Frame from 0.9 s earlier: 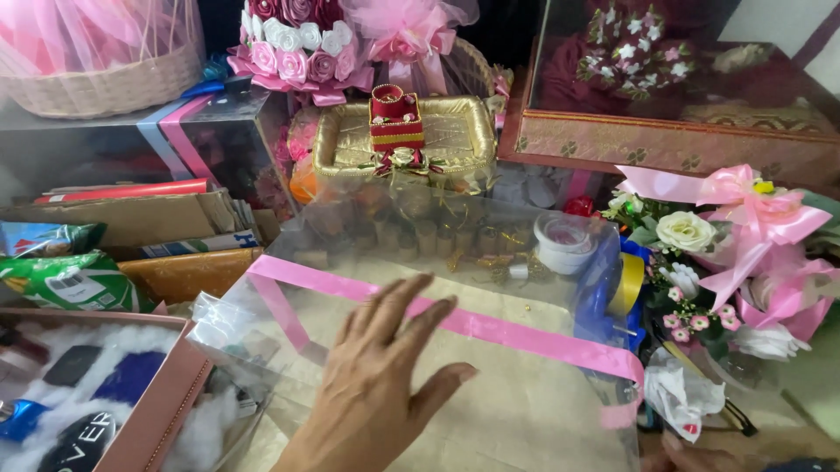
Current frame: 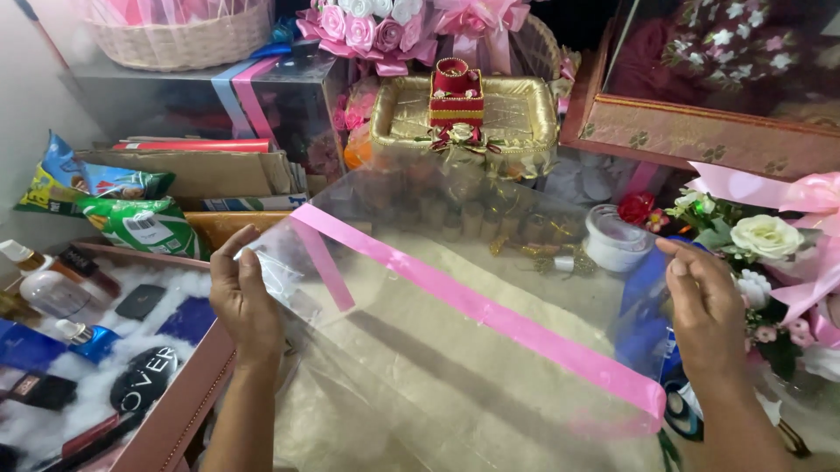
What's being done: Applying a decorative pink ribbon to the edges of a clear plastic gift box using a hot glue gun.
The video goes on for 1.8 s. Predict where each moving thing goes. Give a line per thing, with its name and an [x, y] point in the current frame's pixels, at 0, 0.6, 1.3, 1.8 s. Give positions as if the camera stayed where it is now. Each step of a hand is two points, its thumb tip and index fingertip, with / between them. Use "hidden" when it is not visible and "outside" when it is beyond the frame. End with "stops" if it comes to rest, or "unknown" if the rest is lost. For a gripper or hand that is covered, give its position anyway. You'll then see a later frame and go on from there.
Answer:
clear plastic gift box with pink ribbon: [459, 328] [524, 351] [506, 362] [472, 337]
left hand: [244, 253]/[249, 232] [317, 193]/[333, 184] [299, 190]/[310, 161] [243, 216]/[250, 190]
right hand: [678, 264]/[660, 247] [835, 403]/[801, 361] [803, 433]/[778, 393] [714, 289]/[696, 263]

